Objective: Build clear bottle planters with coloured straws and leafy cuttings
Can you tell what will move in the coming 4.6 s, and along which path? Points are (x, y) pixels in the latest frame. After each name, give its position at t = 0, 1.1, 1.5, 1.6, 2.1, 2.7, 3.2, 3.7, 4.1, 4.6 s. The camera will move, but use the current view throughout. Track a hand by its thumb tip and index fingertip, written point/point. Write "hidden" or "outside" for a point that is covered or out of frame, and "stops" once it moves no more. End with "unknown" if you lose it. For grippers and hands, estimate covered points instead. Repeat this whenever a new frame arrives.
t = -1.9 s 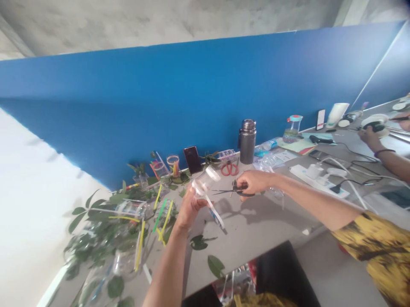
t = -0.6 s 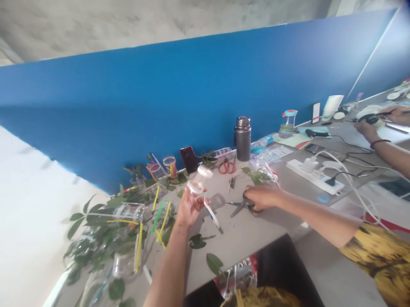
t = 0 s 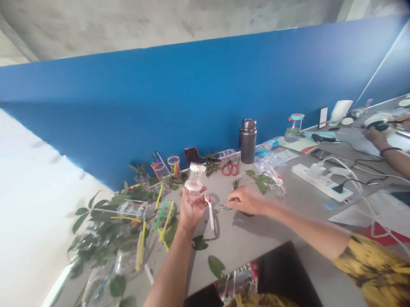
clear plastic bottle section: (195, 177) (200, 180) (198, 180) (198, 179) (197, 177) (190, 171) (190, 176) (193, 176) (187, 180) (188, 182)
thin roll of white tape: (211, 217) (293, 193) (277, 182) (297, 198) stops
left hand: (186, 185)/(198, 184) (191, 188)/(197, 187) (193, 188)/(200, 187) (193, 187)/(201, 186) (190, 187)/(198, 184) (186, 183)/(188, 177) (187, 185)/(187, 180) (187, 185)/(191, 182) (192, 186)/(191, 182) (180, 186)/(180, 180)
right hand: (227, 205)/(230, 208) (294, 204)/(290, 204) (271, 190)/(268, 188) (231, 191)/(231, 181) (197, 189)/(198, 183) (194, 182)/(194, 171) (194, 186)/(196, 176) (194, 188)/(194, 183) (193, 194)/(195, 180) (195, 192)/(197, 182)

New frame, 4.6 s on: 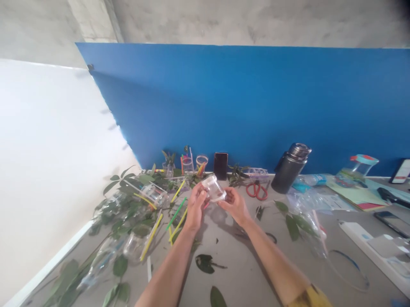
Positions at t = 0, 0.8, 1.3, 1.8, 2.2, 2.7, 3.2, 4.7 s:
clear plastic bottle section: (213, 188) (213, 191) (213, 194) (217, 197) (225, 194) (233, 178) (234, 176) (234, 182)
white tape backing strip: hidden hidden hidden hidden hidden hidden (223, 168) (215, 166)
left hand: (205, 191)/(205, 183) (206, 193)/(203, 185) (208, 191)/(205, 187) (215, 195)/(212, 188) (215, 193)/(213, 188) (223, 168)/(227, 168) (226, 168)/(230, 168) (213, 164)/(213, 168)
right hand: (217, 202)/(221, 192) (219, 204)/(220, 189) (215, 210)/(216, 191) (221, 198)/(216, 194) (226, 194)/(221, 188) (233, 179)/(230, 164) (232, 178)/(232, 167) (240, 181)/(227, 173)

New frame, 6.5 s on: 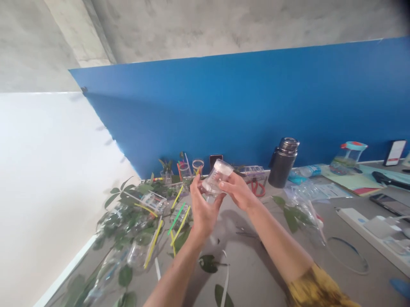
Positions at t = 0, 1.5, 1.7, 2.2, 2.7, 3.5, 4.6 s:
clear plastic bottle section: (217, 178) (219, 176) (220, 175) (221, 175) (219, 175) (218, 176) (239, 159)
white tape backing strip: hidden hidden hidden hidden hidden (205, 191) (229, 181)
left hand: (223, 193)/(199, 176) (206, 189)/(209, 189) (206, 189)/(209, 189) (204, 187)/(209, 186) (205, 189)/(208, 189) (204, 193)/(209, 197) (233, 219)/(232, 223)

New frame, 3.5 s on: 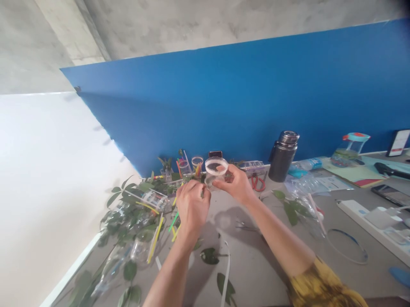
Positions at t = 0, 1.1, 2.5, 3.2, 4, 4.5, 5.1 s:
clear plastic bottle section: (216, 172) (237, 154) (220, 167) (234, 166) (226, 168) (220, 178) (229, 184)
white tape backing strip: (204, 187) (227, 176) (231, 186) (207, 185) (243, 285) stops
left hand: (202, 190)/(208, 193) (232, 215)/(231, 218) (231, 179)/(226, 184) (203, 173)/(205, 179) (216, 188)/(212, 185) (215, 189)/(215, 186) (221, 192)/(221, 191)
right hand: (213, 182)/(217, 171) (238, 159)/(236, 151) (221, 171)/(220, 164) (232, 165)/(237, 167) (228, 168)/(227, 166) (225, 185)/(224, 175) (228, 186)/(228, 181)

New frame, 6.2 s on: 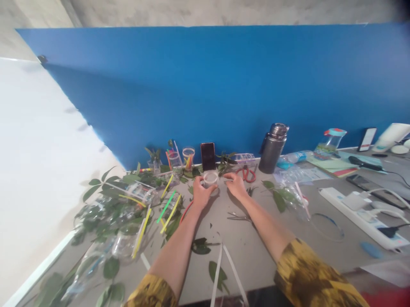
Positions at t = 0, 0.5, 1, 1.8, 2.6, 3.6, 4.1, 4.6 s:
short white straw: hidden hidden (246, 193) (233, 174) (225, 166) (226, 179) (222, 178) (222, 176)
left hand: (216, 185)/(206, 180) (216, 188)/(212, 180) (219, 188)/(208, 178) (215, 187)/(213, 181) (219, 190)/(215, 180) (213, 191)/(210, 174) (216, 194)/(215, 174) unknown
right hand: (228, 182)/(222, 177) (224, 184)/(218, 182) (249, 176)/(249, 176) (234, 167)/(233, 166) (232, 177)/(226, 176) (226, 176)/(227, 175) (220, 174)/(224, 178) (219, 174)/(221, 178)

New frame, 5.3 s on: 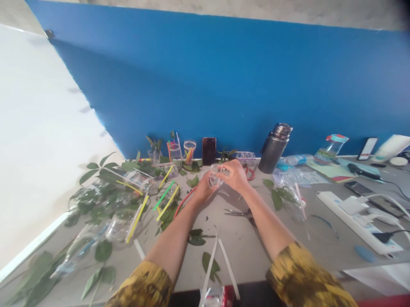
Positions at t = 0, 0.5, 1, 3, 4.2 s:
left hand: (216, 186)/(217, 175) (217, 186)/(217, 175) (216, 186)/(217, 174) (213, 187)/(211, 173) (213, 178)/(208, 181)
right hand: (216, 173)/(218, 171) (216, 176)/(220, 178) (218, 173)/(220, 179) (236, 173)/(229, 162) (236, 167)/(232, 165)

